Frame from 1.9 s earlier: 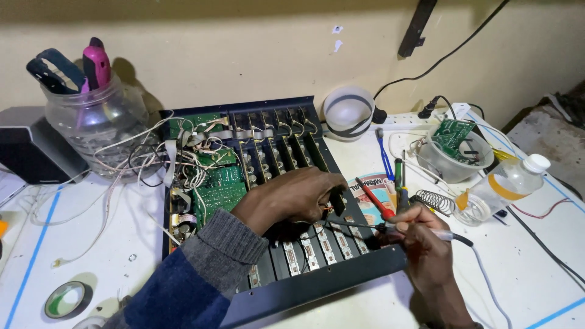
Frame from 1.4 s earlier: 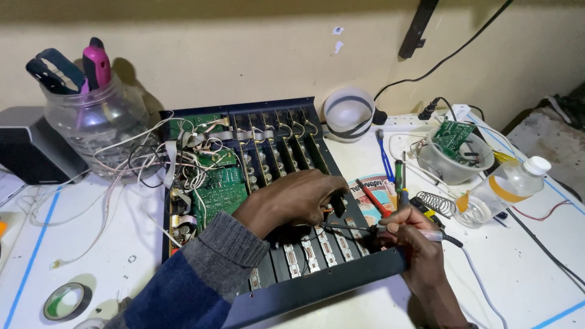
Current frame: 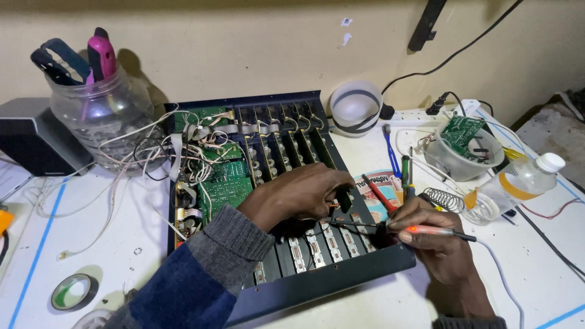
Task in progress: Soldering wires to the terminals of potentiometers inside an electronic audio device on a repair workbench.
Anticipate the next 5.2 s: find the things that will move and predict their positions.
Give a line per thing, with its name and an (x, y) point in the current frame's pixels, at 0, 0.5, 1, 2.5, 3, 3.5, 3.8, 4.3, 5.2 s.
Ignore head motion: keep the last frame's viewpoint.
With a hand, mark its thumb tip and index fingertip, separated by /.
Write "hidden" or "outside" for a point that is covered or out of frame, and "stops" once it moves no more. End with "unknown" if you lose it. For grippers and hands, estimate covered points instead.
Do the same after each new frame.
soldering iron with translucent handle: (400, 228) (397, 226) (394, 226) (395, 227) (416, 224) (433, 218) (434, 220) (431, 218) (397, 231)
right hand: (399, 236)/(394, 226) (396, 233)/(391, 223) (393, 231)/(388, 225) (392, 233)/(387, 227) (419, 228)/(412, 221) (452, 218)/(438, 213) (449, 217)/(440, 210) (445, 219)/(438, 209) (394, 237)/(391, 225)

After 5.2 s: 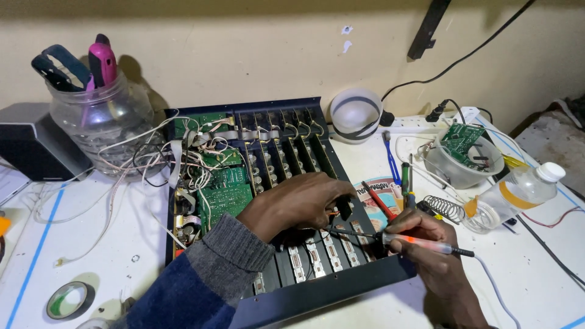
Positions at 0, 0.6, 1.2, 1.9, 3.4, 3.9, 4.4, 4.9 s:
soldering iron with translucent handle: (397, 239) (395, 238) (396, 235) (396, 234) (428, 225) (431, 228) (432, 226) (405, 234)
left hand: (318, 220)/(352, 198) (319, 220)/(352, 196) (320, 221)/(352, 196) (319, 220)/(352, 196) (318, 218)/(356, 192) (318, 219)/(356, 193) (320, 218)/(351, 188) (318, 215)/(338, 204)
right hand: (394, 244)/(391, 233) (389, 244)/(388, 233) (400, 242)/(395, 229) (396, 239)/(392, 228) (438, 224)/(433, 221) (443, 224)/(438, 224) (445, 222)/(437, 217) (403, 234)/(398, 225)

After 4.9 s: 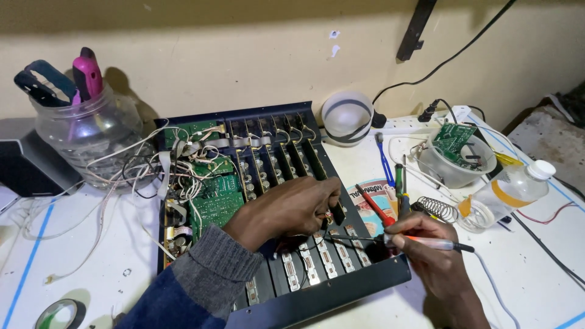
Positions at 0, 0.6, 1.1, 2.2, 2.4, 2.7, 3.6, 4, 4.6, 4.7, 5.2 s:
soldering iron with translucent handle: (399, 240) (395, 242) (390, 244) (389, 246) (389, 246) (391, 244) (392, 238) stops
left hand: (309, 224)/(330, 212) (312, 228)/(311, 223) (304, 224)/(306, 220) (309, 227)/(307, 229) (309, 227)/(308, 229) (311, 224)/(312, 229) (316, 227)/(315, 223) (316, 227)/(313, 223) (312, 226)/(308, 226) (312, 227)/(307, 227) (316, 227)/(316, 225)
right hand: (396, 241)/(391, 231) (391, 247)/(388, 237) (385, 247)/(383, 236) (385, 251)/(384, 239) (386, 251)/(384, 239) (389, 249)/(388, 235) (392, 246)/(393, 233) stops

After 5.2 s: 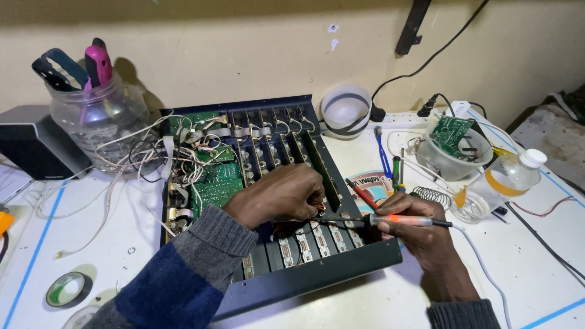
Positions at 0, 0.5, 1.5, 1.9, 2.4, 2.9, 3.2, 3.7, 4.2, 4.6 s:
soldering iron with translucent handle: (380, 219) (379, 219) (378, 219) (379, 220) (395, 218) (420, 208) stops
right hand: (381, 225)/(384, 214) (379, 224)/(382, 213) (377, 223)/(379, 213) (376, 224)/(380, 214) (393, 219)/(395, 211) (426, 208)/(424, 202) stops

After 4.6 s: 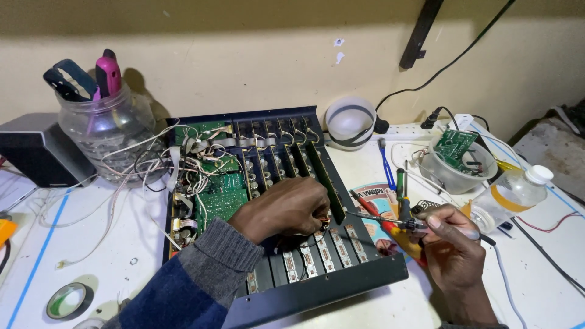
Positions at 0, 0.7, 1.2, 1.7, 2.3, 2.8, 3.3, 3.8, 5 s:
soldering iron with translucent handle: (420, 225) (420, 225) (418, 211) (407, 207) (407, 209) (409, 208) (400, 209) (402, 213) (379, 200)
red, yellow and black wires with white connector: (325, 220) (325, 219) (353, 188) (359, 198) (362, 203) (361, 204) (358, 209) (351, 211) (328, 197)
small white solder spool: (90, 326) (90, 326) (90, 326) (90, 326) (90, 326) (90, 326) (90, 326) (90, 326) (288, 217)
left hand: (314, 226)/(306, 222) (316, 224)/(310, 224) (352, 197)/(344, 195) (359, 208)/(356, 204) (354, 201)/(358, 192) (353, 204)/(362, 194) (353, 204)/(363, 191) (127, 201)/(146, 170) (314, 222)/(314, 222)
right hand: (431, 221)/(427, 220) (432, 221)/(429, 219) (383, 214)/(390, 199) (364, 216)/(381, 199) (365, 218)/(382, 202) (361, 221)/(383, 207) (359, 219)/(378, 213) (356, 217)/(378, 211) (340, 207)/(361, 193)

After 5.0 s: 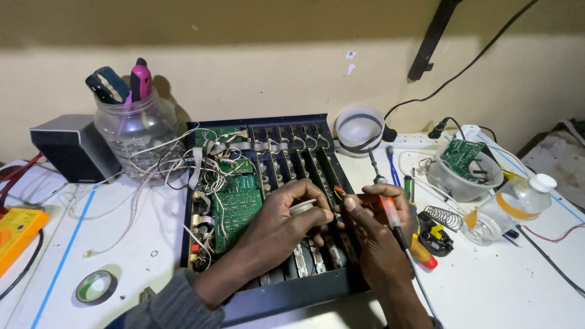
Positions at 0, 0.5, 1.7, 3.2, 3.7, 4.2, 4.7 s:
soldering iron with translucent handle: (386, 196) (384, 197) (375, 204) (405, 216) (404, 217) (407, 216) (403, 211)
red, yellow and black wires with white connector: (339, 193) (340, 193) (328, 195) stops
small white solder spool: (303, 208) (303, 213) (291, 218) (286, 210) stops
left hand: (326, 212)/(326, 213) (331, 224)/(329, 218) (325, 219)/(320, 226) (321, 211)/(317, 215) stops
right hand: (350, 202)/(370, 190) (344, 206)/(367, 194) (337, 217)/(354, 197) (426, 220)/(409, 213) (425, 222)/(409, 213) (429, 221)/(412, 212) (370, 215)/(386, 187)

